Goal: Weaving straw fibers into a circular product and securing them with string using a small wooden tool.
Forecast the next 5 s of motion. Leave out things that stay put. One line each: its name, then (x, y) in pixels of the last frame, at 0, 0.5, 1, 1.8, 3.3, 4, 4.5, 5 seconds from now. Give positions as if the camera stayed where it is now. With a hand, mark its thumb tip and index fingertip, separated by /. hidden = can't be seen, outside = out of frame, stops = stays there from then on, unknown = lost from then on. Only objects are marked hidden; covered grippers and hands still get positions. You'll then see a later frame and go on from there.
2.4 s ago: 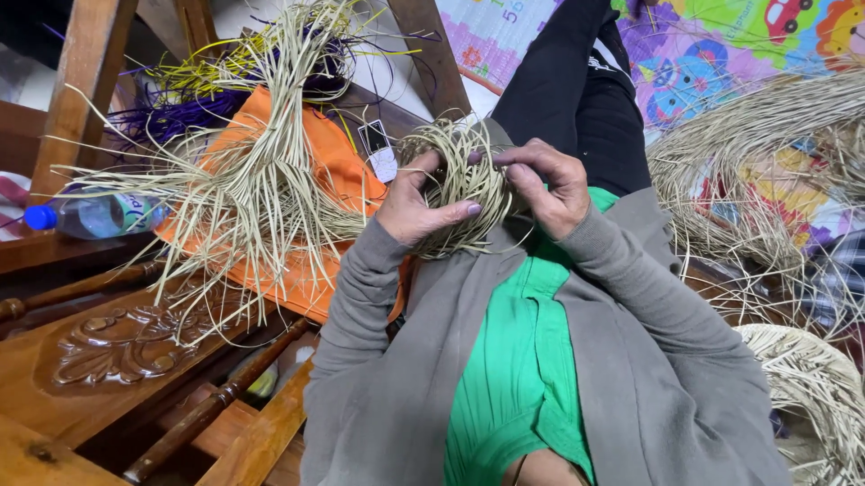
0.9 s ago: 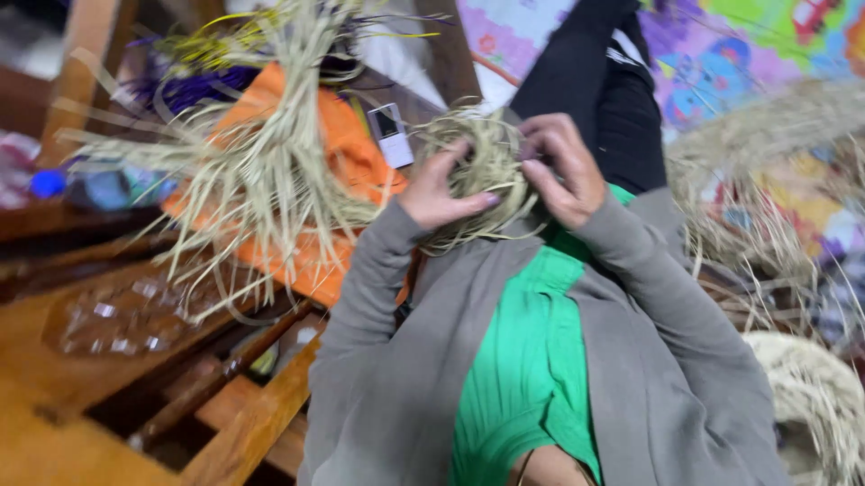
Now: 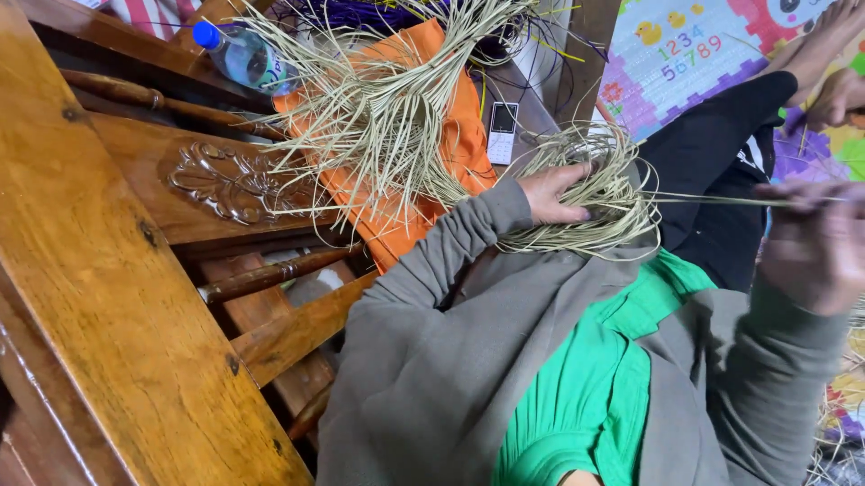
curved bundle of straw fibers: (605, 192) (592, 192) (584, 198) (683, 224) stops
single long straw strand: (716, 200) hidden hidden outside outside (859, 232) outside outside
left hand: (580, 215)/(597, 168) (575, 204)/(579, 155) (571, 190)/(555, 166) outside (662, 39)/(657, 36) outside outside outside

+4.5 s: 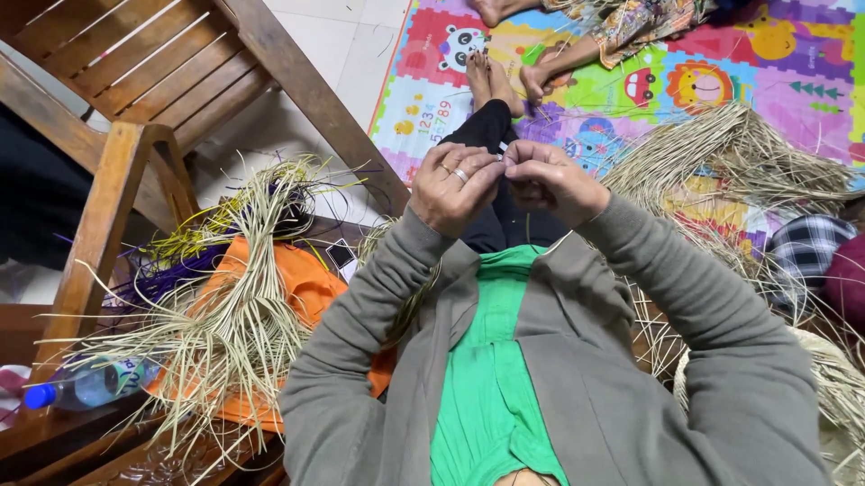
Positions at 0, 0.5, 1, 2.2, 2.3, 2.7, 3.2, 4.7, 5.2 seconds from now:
single long straw strand: (503, 159) (496, 177) (503, 180) (492, 176) (491, 171) (515, 187) (515, 182) (515, 126) (511, 139)
left hand: (502, 171)/(501, 165) (481, 168)/(475, 163) (328, 124)/(327, 120) (494, 198)/(498, 190) (500, 196)/(498, 187) (506, 198)/(509, 194) (475, 179)/(473, 177) (257, 170)/(256, 170) (257, 145)/(245, 132)
right hand: (512, 169)/(510, 173) (515, 190)/(510, 188) (595, 215)/(595, 213) (510, 204)/(509, 198) (504, 211)/(504, 208) (519, 188)/(515, 161) (551, 190)/(554, 202) unknown

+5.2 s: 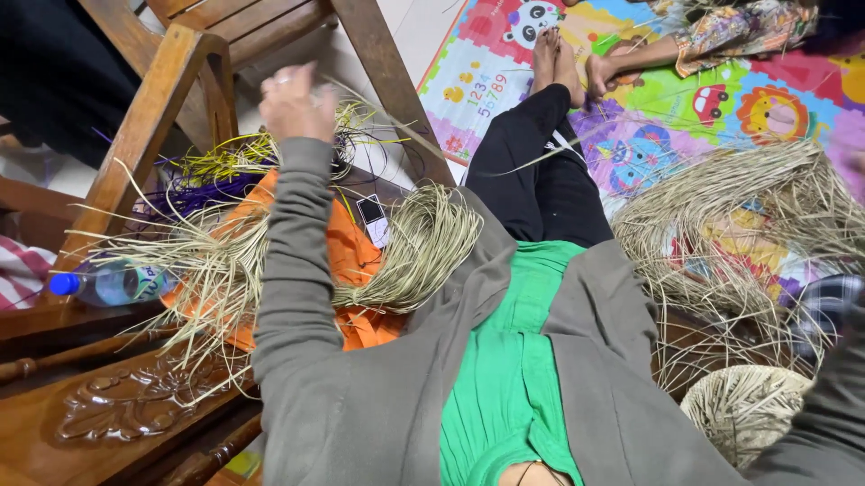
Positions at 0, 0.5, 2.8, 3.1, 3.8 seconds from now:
single long straw strand: (574, 143) (595, 156) (547, 184) (649, 248) (631, 222)
left hand: (325, 91)/(318, 74) (586, 157)/(596, 142) (321, 144)/(322, 143) (426, 118)/(433, 124) (603, 233)/(599, 225)
right hand: (816, 154)/(821, 157) (610, 156)/(611, 163) unknown

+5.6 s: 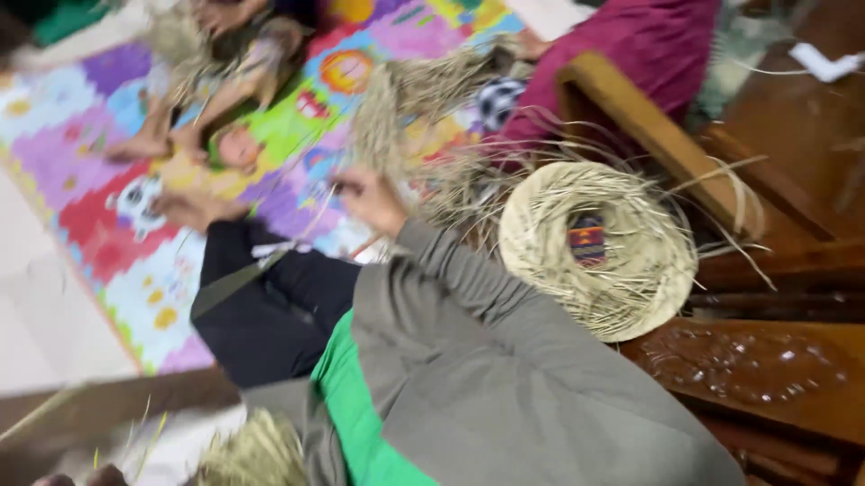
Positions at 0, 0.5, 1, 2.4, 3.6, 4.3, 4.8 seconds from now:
single long straw strand: (291, 243) (327, 289) (332, 290) (276, 277) (317, 308) (298, 244) (383, 205)
right hand: (348, 193)/(334, 184) (333, 310)/(334, 304) (352, 307)/(354, 304) (331, 301)/(328, 300) (352, 304)/(352, 314) (406, 220)/(403, 224) (519, 122)/(514, 134)

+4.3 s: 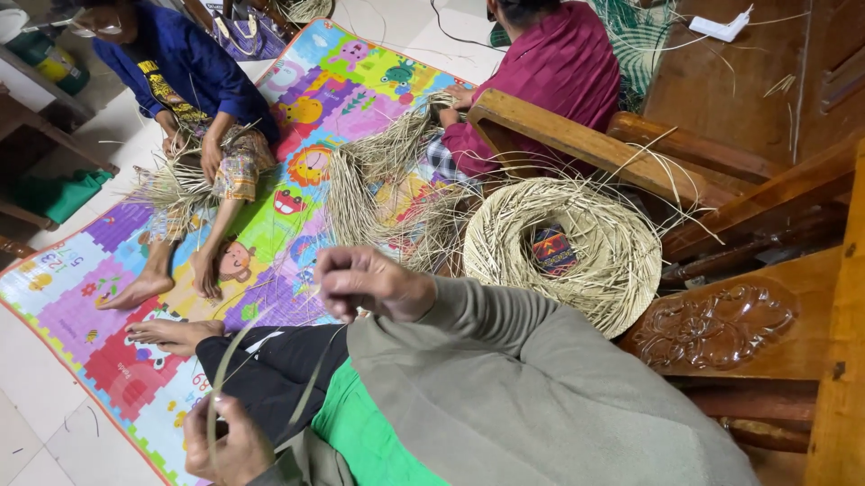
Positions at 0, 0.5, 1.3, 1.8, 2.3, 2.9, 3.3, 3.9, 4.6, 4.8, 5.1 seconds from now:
single long straw strand: (250, 331) (300, 280) (341, 265) (383, 232) (309, 405) (313, 433) (311, 363) (327, 408) (268, 330) (268, 332) (269, 311)
right hand: (329, 286)/(327, 290) (398, 182)/(395, 193) (488, 114)/(484, 126) (563, 51)/(558, 55) (317, 350)/(318, 354) (327, 368)/(323, 367) (341, 318)/(342, 320) (328, 365)/(328, 361) (355, 250)/(352, 256) (368, 206)/(370, 211) (381, 156)/(384, 160)

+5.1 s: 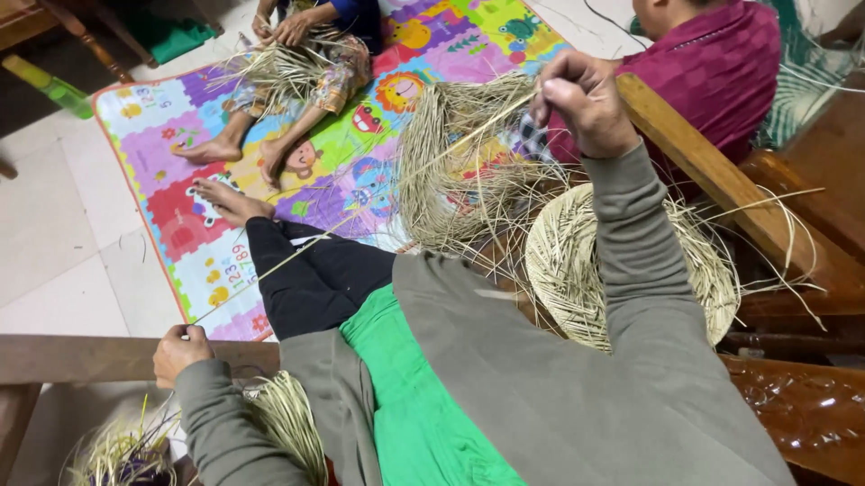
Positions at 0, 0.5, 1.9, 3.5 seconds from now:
single long straw strand: (362, 208) (352, 205) (376, 249) (425, 236)
left hand: (191, 329)/(188, 329) (143, 367)/(144, 373) (334, 244)/(359, 247) (297, 256)/(318, 251)
right hand: (543, 89)/(546, 94) (542, 38)/(542, 45) (415, 274)/(416, 274) (581, 198)/(570, 196)

